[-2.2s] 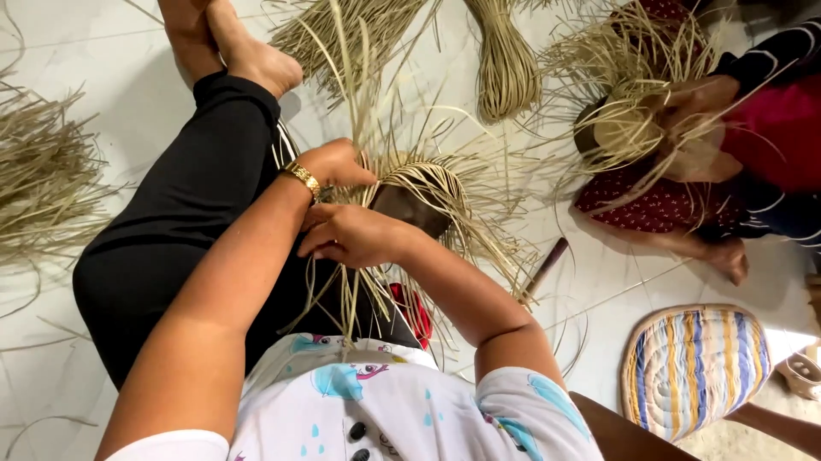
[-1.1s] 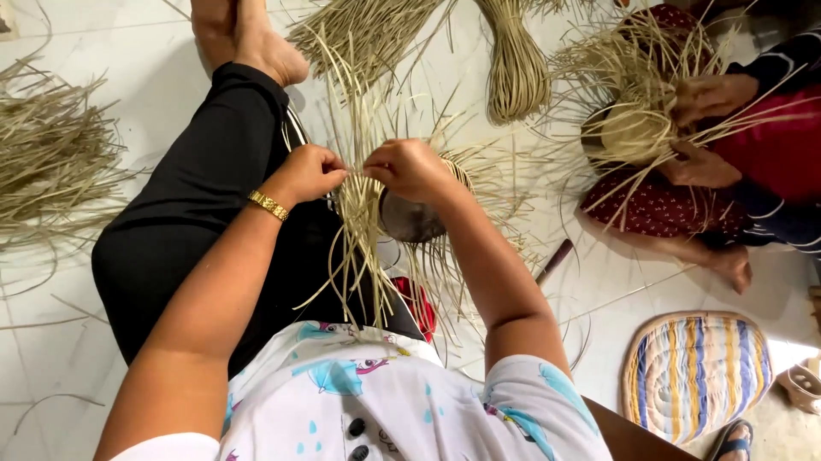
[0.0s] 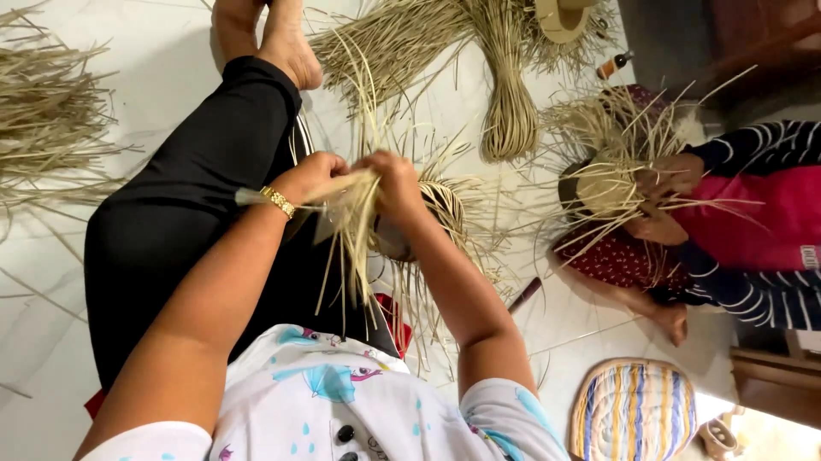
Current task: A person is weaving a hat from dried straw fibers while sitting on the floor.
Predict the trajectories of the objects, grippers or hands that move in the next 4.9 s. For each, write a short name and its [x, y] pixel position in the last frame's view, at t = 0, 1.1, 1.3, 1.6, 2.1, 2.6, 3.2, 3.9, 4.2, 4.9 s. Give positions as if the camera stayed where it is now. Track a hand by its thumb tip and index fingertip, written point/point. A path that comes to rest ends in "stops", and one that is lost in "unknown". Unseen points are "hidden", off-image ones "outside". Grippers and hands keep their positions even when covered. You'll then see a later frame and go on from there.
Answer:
left hand: [348, 183]/[348, 186] [351, 182]/[350, 185] [351, 183]/[341, 181] [361, 184]/[359, 183] [361, 187]/[361, 186] [360, 191]/[359, 191] [364, 191]/[363, 188] [363, 188]/[359, 186] [368, 190]/[367, 189] [376, 190]/[369, 189]
right hand: [365, 171]/[352, 174] [360, 188]/[367, 183] [356, 189]/[359, 183] [361, 186]/[362, 179] [361, 182]/[372, 188] [362, 187]/[364, 185] [369, 200]/[370, 199] [361, 195]/[365, 192] [370, 187]/[373, 176] [368, 203]/[374, 199]

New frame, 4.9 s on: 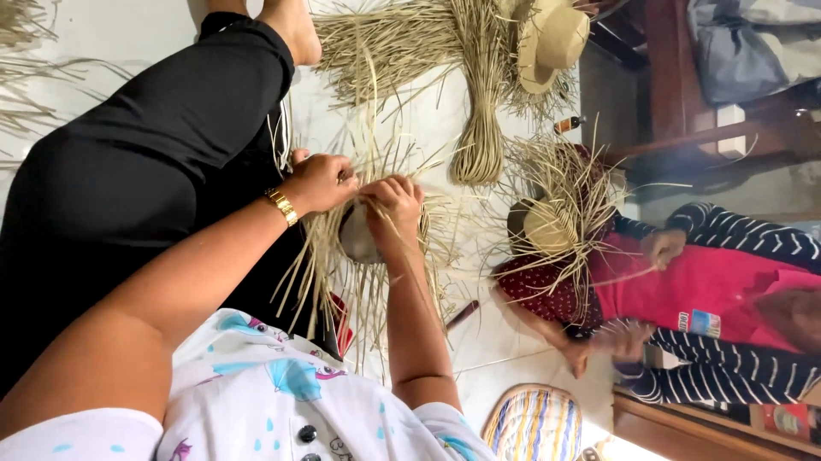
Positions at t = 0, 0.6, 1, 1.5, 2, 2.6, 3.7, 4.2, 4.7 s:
right hand: [352, 195]/[359, 192] [359, 200]/[366, 199] [368, 187]/[368, 185] [356, 197]/[362, 196] [359, 194]/[368, 195] [364, 192]/[372, 194] [367, 185]/[372, 184] [373, 172]/[377, 171] [384, 179]/[387, 183]

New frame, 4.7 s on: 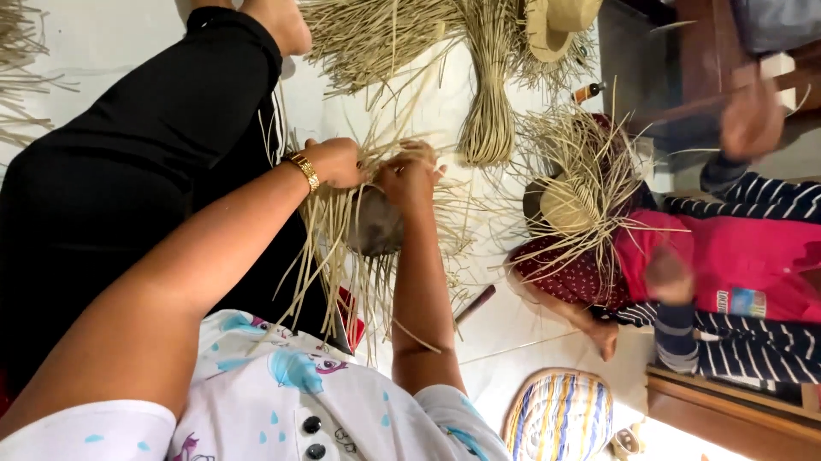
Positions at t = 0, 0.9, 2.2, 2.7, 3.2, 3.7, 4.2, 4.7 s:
left hand: [369, 175]/[346, 172] [361, 117]/[315, 130] [234, 56]/[201, 29] [242, 57]/[194, 30] [244, 60]/[198, 34] stops
right hand: [383, 173]/[386, 176] [322, 249]/[319, 250] [445, 86]/[441, 78] [386, 107]/[374, 100] [391, 99]/[384, 100] [363, 86]/[365, 84] [368, 72]/[365, 72] [361, 63]/[364, 62]

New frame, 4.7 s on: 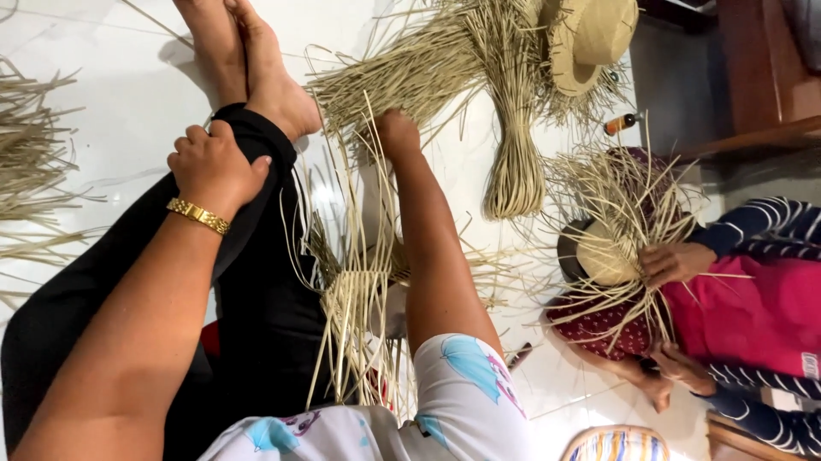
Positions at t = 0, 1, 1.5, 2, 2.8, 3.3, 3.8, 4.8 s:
partly woven straw hat on a dark round mold: [386, 292] [386, 292] [386, 292] [386, 292] [386, 292] [386, 292] [414, 292] [397, 278]
single long straw strand: hidden [325, 313] [318, 395] [273, 217] [455, 265] [406, 252] [373, 217] [356, 241]
left hand: [264, 160]/[215, 136] [280, 352]/[324, 386] outside [276, 54]/[256, 37] [440, 278]/[439, 273] [404, 249]/[402, 255] [333, 178]/[346, 174] [322, 229]/[321, 229]
right hand: [374, 129]/[378, 126] [327, 364]/[298, 350] [382, 287]/[370, 293] [611, 227]/[608, 220] [469, 253]/[461, 254] [411, 253]/[406, 261] [418, 247]/[412, 248] [378, 250]/[386, 249]

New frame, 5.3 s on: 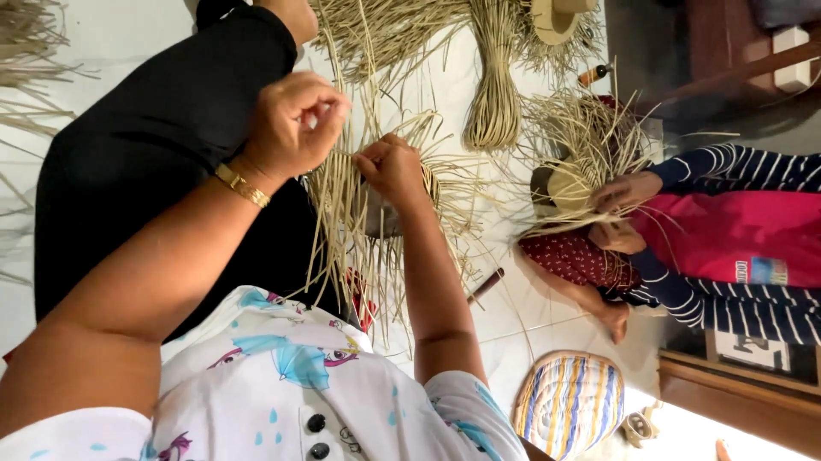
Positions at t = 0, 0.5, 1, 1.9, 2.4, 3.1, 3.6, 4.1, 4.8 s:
left hand: [343, 106]/[342, 116] [324, 150]/[333, 150] [329, 150]/[332, 152] [333, 147]/[332, 151] [333, 152]/[331, 156] [341, 155]/[339, 158] stops
right hand: [357, 158]/[361, 161] [352, 156]/[361, 158] [343, 150]/[340, 148] [381, 193]/[381, 167] [346, 150]/[355, 150] [347, 159]/[348, 152] [349, 152]/[350, 149] [346, 166]/[342, 159] [357, 158]/[352, 152]

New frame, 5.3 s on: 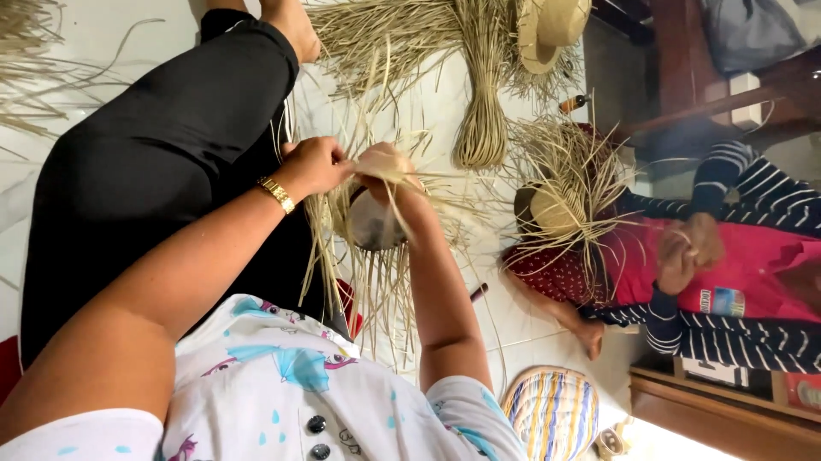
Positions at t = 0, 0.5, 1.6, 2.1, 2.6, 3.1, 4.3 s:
right hand: [364, 173]/[356, 163] [367, 170]/[361, 166] [364, 172]/[364, 172] [369, 170]/[363, 167] [369, 186]/[362, 175] [377, 162]/[373, 158] [377, 162]/[372, 148]

